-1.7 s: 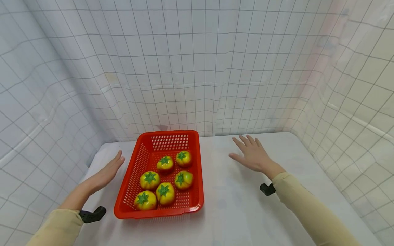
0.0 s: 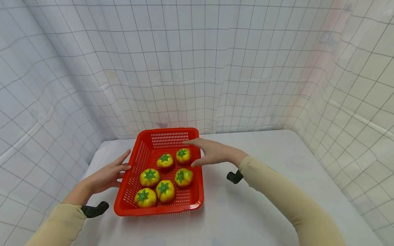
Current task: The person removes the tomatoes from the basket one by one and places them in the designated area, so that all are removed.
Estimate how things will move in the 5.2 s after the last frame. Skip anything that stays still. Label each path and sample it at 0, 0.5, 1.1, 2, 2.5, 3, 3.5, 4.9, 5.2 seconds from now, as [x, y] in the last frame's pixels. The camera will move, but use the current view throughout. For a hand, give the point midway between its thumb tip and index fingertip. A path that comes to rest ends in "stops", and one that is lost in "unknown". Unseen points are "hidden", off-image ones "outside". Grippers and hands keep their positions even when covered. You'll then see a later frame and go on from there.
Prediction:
yellow tomato with green top: [183, 178] [183, 178] [183, 178] [183, 178] [183, 178] [183, 177] [183, 177] [183, 160] [190, 149]
right hand: [181, 154] [174, 164] [172, 171] [173, 176] [174, 177] [175, 178] [175, 178] [176, 160] [184, 149]

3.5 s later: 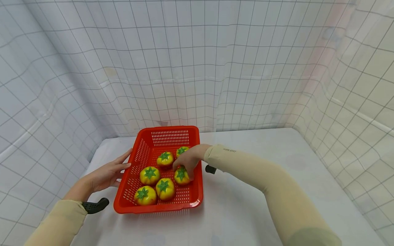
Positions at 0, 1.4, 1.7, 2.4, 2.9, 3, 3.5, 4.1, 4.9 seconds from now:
yellow tomato with green top: [183, 176] [182, 159] [190, 148] [217, 141] [231, 143] [233, 145] [237, 149] [240, 154] [241, 156]
right hand: [175, 177] [175, 159] [184, 148] [211, 141] [226, 144] [228, 145] [232, 149] [234, 154] [234, 156]

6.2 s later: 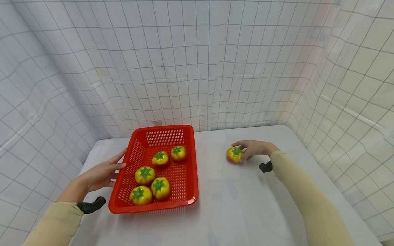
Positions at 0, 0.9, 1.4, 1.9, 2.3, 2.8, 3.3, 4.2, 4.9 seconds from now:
right hand: [229, 153] [240, 148] [238, 143] [228, 142] [213, 144] [192, 149] [177, 156] [161, 167] [154, 177]

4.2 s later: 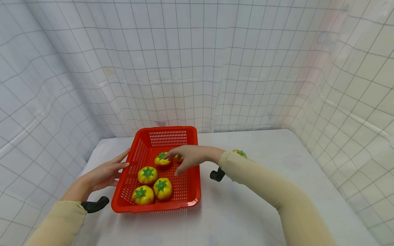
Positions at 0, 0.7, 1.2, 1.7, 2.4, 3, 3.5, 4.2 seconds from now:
right hand: [164, 168] [157, 177] [157, 181] [159, 182] [158, 185] [156, 187] [156, 188] [155, 191]

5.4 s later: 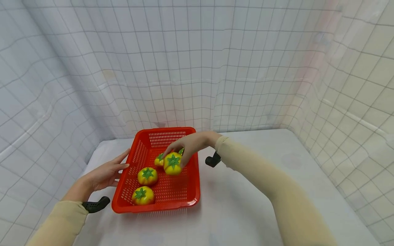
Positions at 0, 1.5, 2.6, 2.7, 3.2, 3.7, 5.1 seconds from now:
yellow tomato with green top: [173, 163] [225, 137] [248, 141] [250, 141] [256, 147] [258, 153] [259, 156]
right hand: [166, 163] [219, 136] [242, 140] [244, 141] [251, 146] [253, 152] [253, 155]

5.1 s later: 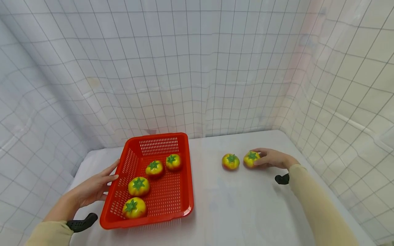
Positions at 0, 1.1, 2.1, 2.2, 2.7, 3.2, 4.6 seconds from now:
right hand: [246, 158] [250, 157] [256, 144] [254, 143] [239, 144] [217, 144] [161, 144]

